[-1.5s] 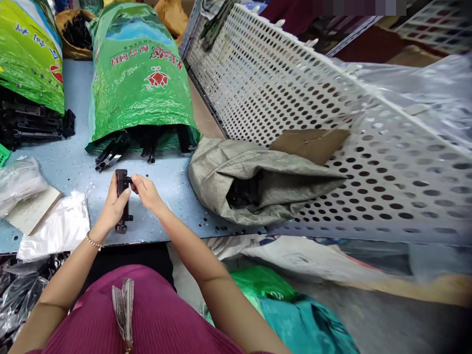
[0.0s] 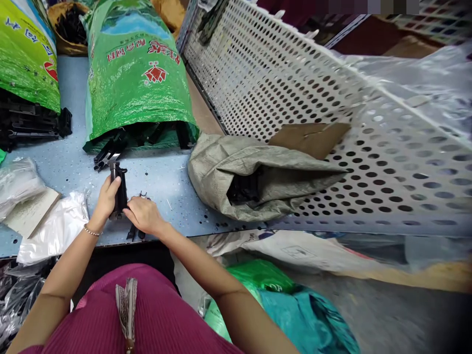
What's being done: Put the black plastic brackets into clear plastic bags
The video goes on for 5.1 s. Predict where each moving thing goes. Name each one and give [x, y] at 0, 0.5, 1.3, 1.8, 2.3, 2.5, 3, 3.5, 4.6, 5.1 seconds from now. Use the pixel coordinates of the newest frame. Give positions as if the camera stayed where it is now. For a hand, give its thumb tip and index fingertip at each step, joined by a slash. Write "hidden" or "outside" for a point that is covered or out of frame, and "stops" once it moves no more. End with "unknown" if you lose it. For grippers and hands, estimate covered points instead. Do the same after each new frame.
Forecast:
black plastic bracket: [118, 187] [128, 212] [150, 221] stops
black plastic bracket: hidden [106, 156] [116, 198] [109, 192] [133, 223] stops
black plastic bracket: hidden hidden [104, 155] [104, 155] [94, 154] [95, 175] [107, 192] [112, 214] [118, 218] [118, 218]
left hand: [117, 176]/[120, 182] [126, 201]/[122, 196] [122, 188]/[121, 174] [110, 182]/[109, 173] [114, 194]/[104, 183] [108, 186]/[84, 168] [113, 187]/[106, 174] [112, 207]/[110, 204] [102, 187]/[109, 191] [100, 203]/[105, 191]
right hand: [122, 209]/[129, 212] [114, 155]/[110, 153] [119, 173]/[125, 174] [121, 193]/[126, 203] [99, 164]/[97, 154] [99, 168]/[99, 168] [113, 183]/[120, 191] [143, 152]/[142, 154] [112, 192]/[117, 201] [115, 231]/[114, 213]

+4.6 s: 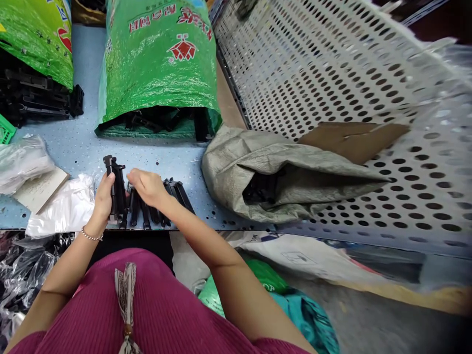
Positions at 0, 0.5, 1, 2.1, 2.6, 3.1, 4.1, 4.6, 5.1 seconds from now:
black plastic bracket: [148, 213] [148, 213] [148, 213] [148, 213] [148, 213] [148, 213] [148, 213] [148, 213] [140, 209]
black plastic bracket: [133, 205] [133, 205] [133, 205] [133, 205] [133, 205] [125, 205] [82, 230] [41, 254] hidden
black plastic bracket: [116, 189] [119, 189] [106, 191] [87, 219] [43, 285] hidden hidden hidden hidden
clear plastic bag: hidden hidden [69, 209] [66, 211] [46, 269] hidden hidden hidden hidden
clear plastic bag: hidden hidden hidden hidden hidden hidden [72, 200] [49, 243] hidden
left hand: [113, 170]/[118, 176] [109, 187]/[114, 175] [77, 211]/[75, 215] [68, 231]/[72, 211] [51, 292]/[54, 284] [51, 258]/[48, 263] [62, 213]/[65, 192] [63, 276]/[71, 263] unknown
right hand: [122, 177]/[126, 186] [123, 215]/[122, 198] [109, 208]/[107, 204] [94, 214]/[85, 231] [109, 227]/[112, 212] [133, 215]/[134, 199] [95, 225]/[93, 227] [98, 240]/[89, 237] [149, 213]/[152, 198]

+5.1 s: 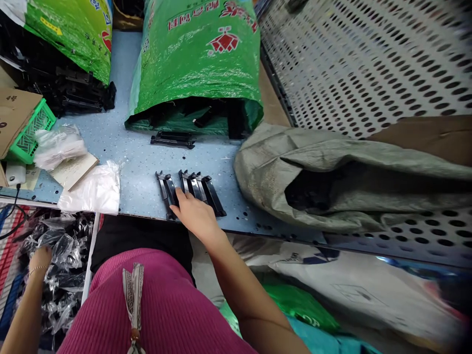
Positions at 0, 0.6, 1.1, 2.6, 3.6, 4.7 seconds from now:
black plastic bracket: [212, 197] [212, 197] [212, 197] [212, 197] [212, 197] [197, 194]
black plastic bracket: [192, 187] [192, 187] [192, 187] [175, 189] [113, 196] hidden
black plastic bracket: [167, 194] [109, 178] [118, 197] hidden hidden hidden
clear plastic bag: hidden [94, 194] [96, 188] [59, 225] hidden hidden
right hand: [173, 204]/[177, 191] [117, 191]/[118, 191] [122, 206]/[118, 208] [182, 202]/[181, 189] [119, 206]/[116, 209] [203, 206]/[201, 202]

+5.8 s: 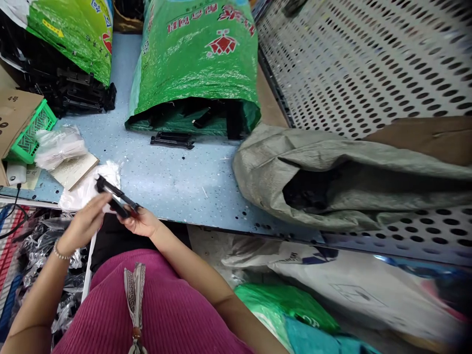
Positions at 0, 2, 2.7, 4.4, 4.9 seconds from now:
black plastic bracket: [173, 141] [156, 156] [157, 167] [203, 168] [203, 168]
left hand: [98, 209]/[110, 191] [103, 226]/[105, 234] [149, 163]/[152, 165] [174, 155]/[168, 153] [167, 153]/[161, 153]
right hand: [121, 207]/[116, 210] [157, 167]/[152, 171] [158, 189]/[159, 196] [173, 170]/[170, 183] [168, 170]/[167, 187]

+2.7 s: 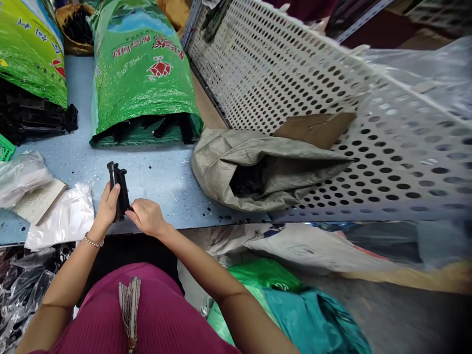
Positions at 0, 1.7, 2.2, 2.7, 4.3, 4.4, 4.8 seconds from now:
black plastic bracket: [119, 191] [149, 195] stops
black plastic bracket: hidden [130, 159] [121, 160] [120, 167] [143, 192] stops
left hand: [116, 183]/[121, 183] [135, 175]/[132, 171] [127, 175]/[125, 172] [127, 179]/[117, 171] unknown
right hand: [128, 208]/[132, 212] [137, 188]/[139, 199] [131, 190]/[135, 205] [131, 178]/[135, 191] [123, 155]/[121, 158] [118, 145]/[117, 142] [118, 162]/[116, 160]

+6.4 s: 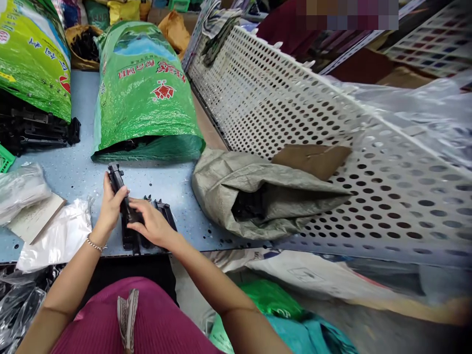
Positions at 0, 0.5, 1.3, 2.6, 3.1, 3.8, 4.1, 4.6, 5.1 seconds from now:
black plastic bracket: [129, 237] [129, 237] [129, 237] [129, 237] [129, 237] [125, 229] [118, 218] [110, 205] [76, 214]
black plastic bracket: [122, 194] [110, 201] [100, 223] [86, 219] [88, 234] hidden hidden hidden hidden
clear plastic bag: hidden hidden hidden [66, 235] [80, 233] hidden hidden hidden hidden
right hand: [133, 212]/[131, 199] [121, 205]/[124, 208] [107, 217]/[99, 205] [91, 232]/[85, 236] [98, 235]/[94, 250] [132, 208]/[114, 204] unknown

